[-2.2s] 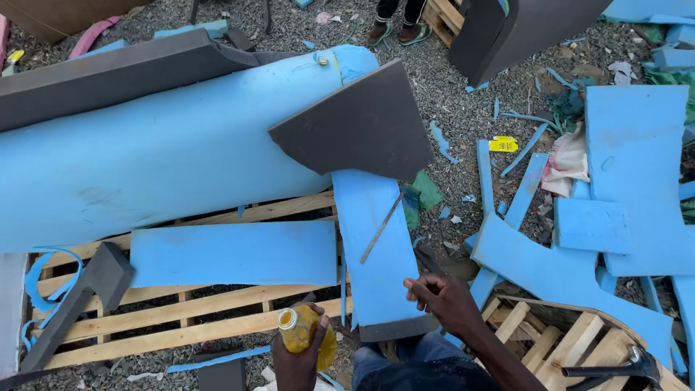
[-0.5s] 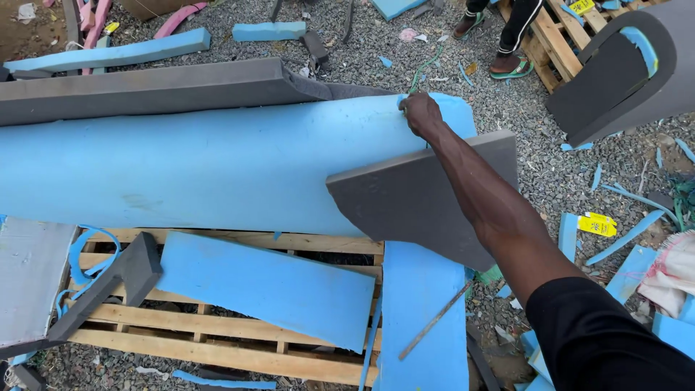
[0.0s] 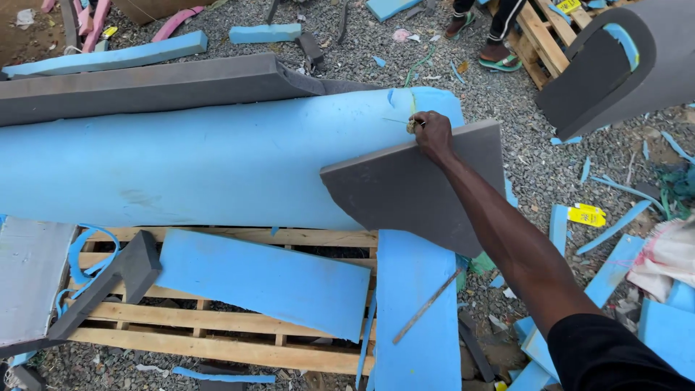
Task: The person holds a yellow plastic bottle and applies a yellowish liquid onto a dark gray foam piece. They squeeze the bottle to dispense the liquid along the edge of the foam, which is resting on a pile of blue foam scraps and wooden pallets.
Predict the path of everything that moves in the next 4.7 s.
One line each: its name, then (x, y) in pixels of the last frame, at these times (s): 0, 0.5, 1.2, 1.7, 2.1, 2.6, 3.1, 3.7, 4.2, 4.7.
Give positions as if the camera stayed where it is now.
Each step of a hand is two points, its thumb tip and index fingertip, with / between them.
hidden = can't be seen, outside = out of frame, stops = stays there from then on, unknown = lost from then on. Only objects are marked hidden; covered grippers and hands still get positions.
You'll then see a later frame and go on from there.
small bottle cap: (414, 125) outside outside outside outside outside outside hidden hidden outside
right hand: (412, 126)/(406, 119) outside/(431, 376) outside outside outside outside outside outside outside outside

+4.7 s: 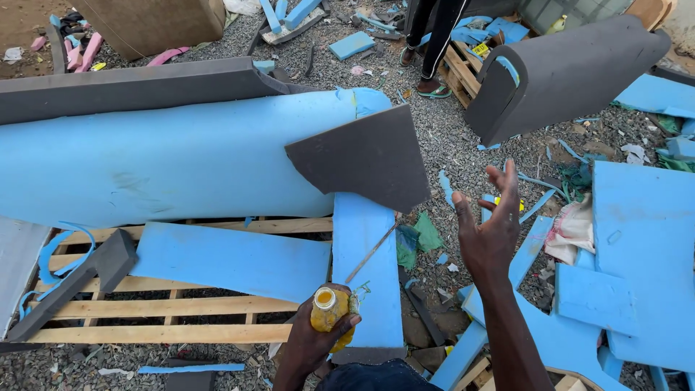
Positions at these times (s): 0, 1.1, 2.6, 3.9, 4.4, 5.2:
left hand: (357, 316)/(347, 296) (358, 320)/(347, 299) (357, 318)/(346, 299) (366, 318)/(354, 300) (365, 321)/(354, 301) (368, 324)/(358, 305)
right hand: (458, 196)/(509, 163) (439, 227)/(483, 202) (444, 237)/(477, 212) (455, 221)/(503, 178) (454, 214)/(491, 185) (475, 198)/(520, 174)

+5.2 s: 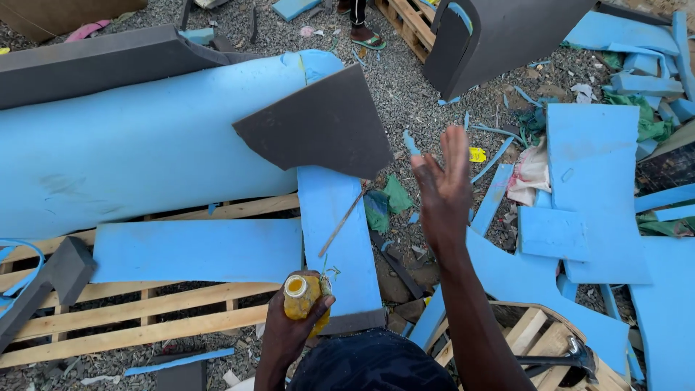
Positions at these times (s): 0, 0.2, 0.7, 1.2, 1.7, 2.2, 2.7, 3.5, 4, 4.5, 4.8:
left hand: (330, 299)/(319, 281) (328, 300)/(318, 282) (330, 297)/(319, 280) (330, 300)/(319, 280) (331, 301)/(318, 280) (330, 300)/(319, 279) (331, 293)/(321, 276) (319, 287)/(315, 271) (320, 296)/(316, 282) (323, 302)/(317, 286) (324, 304)/(316, 291)
right hand: (415, 159)/(460, 127) (413, 168)/(455, 134) (380, 220)/(411, 188) (381, 222)/(411, 189) (380, 223)/(409, 189) (379, 224)/(408, 189) (366, 235)/(363, 214) (333, 271)/(320, 254) (317, 280)/(305, 275) (323, 283)/(317, 281) (330, 282)/(326, 283)

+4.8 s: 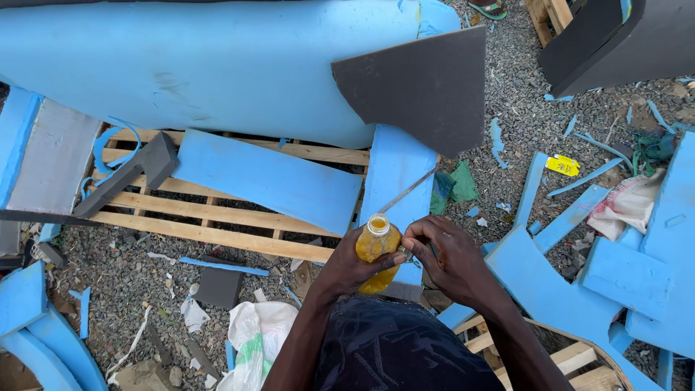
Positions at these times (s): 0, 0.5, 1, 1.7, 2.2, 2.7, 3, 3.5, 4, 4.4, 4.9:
yellow plastic glue bottle: (378, 250) (370, 244) (371, 244) (369, 236) (366, 240) (369, 241) (370, 244) (373, 254) (372, 247) (370, 244) (361, 238)
small bottle cap: (404, 251) (399, 250) (400, 247) (398, 227) (392, 229) (398, 236) (397, 237) (399, 239) (406, 234) (442, 198) (479, 172)
left hand: (397, 258)/(391, 244) (395, 245)/(391, 235) (396, 245)/(392, 233) (399, 241)/(384, 219) (393, 242)/(379, 222) (396, 249)/(385, 227) (395, 252)/(383, 229) (395, 252)/(390, 233) (393, 249)/(388, 233) (398, 248)/(399, 224) (388, 240)/(382, 226)
right hand: (411, 239)/(405, 239) (406, 239)/(404, 237) (408, 235)/(396, 239) (418, 224)/(406, 226) (417, 231)/(405, 223) (405, 240)/(403, 229) (405, 244)/(402, 231) (404, 253)/(405, 216) (410, 245)/(407, 222) (442, 208)/(447, 190) (470, 184)/(481, 167)

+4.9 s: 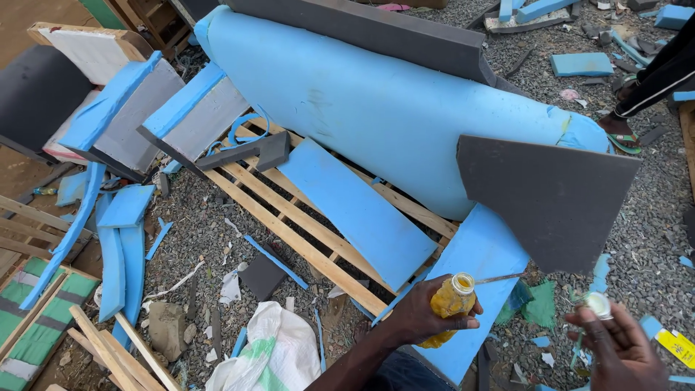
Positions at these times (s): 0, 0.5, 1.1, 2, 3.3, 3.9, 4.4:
yellow plastic glue bottle: (448, 306) (453, 308) (449, 303) (466, 324) (452, 329) (446, 328) (443, 323)
small bottle cap: (597, 305) (615, 296) (623, 270) (504, 318) (496, 331) (491, 331) hidden
left hand: (478, 322)/(474, 306) (480, 322)/(474, 304) (479, 319)/(472, 301) (485, 349)/(480, 318) (462, 354)/(465, 325) (450, 349)/(458, 322) (449, 336)/(458, 310)
right hand: (583, 311)/(602, 301) (608, 295)/(614, 287) (610, 279)/(627, 256) (505, 337)/(506, 307) (497, 345)/(493, 311) (488, 340)/(490, 317) (488, 314)/(499, 344)

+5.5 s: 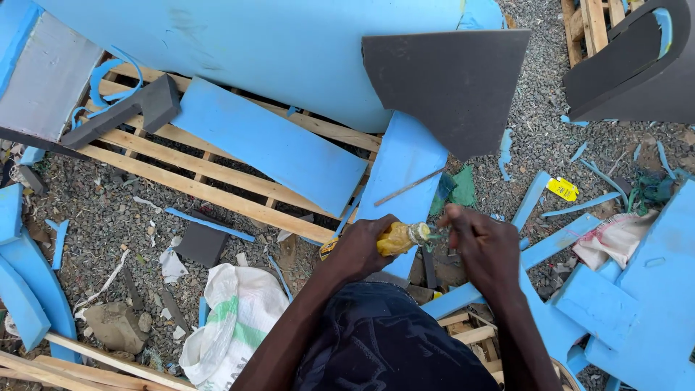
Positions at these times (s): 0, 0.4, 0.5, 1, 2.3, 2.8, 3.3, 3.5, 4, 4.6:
yellow plastic glue bottle: (389, 241) (387, 245) (386, 246) (393, 239) (389, 253) (373, 246) (376, 257) (382, 239) (377, 245) (383, 249)
small bottle cap: (421, 232) (421, 239) (420, 237) (419, 232) (419, 249) hidden hidden hidden (406, 241) hidden
left hand: (393, 256)/(399, 230) (394, 261)/(401, 233) (390, 263)/(398, 236) (394, 258)/(397, 228) (396, 280)/(406, 241) (378, 265)/(381, 232) (401, 279)/(407, 251) (393, 259)/(387, 226) (395, 268)/(392, 244) (395, 270)/(393, 253)
right hand: (446, 210)/(440, 219) (420, 244)/(424, 229) (417, 234)/(427, 234) (421, 237)/(418, 220) (408, 258)/(417, 238) (405, 221)/(411, 244) (405, 235)/(422, 236) (406, 215)/(414, 234) (405, 234)/(412, 212) (397, 235)/(409, 242)

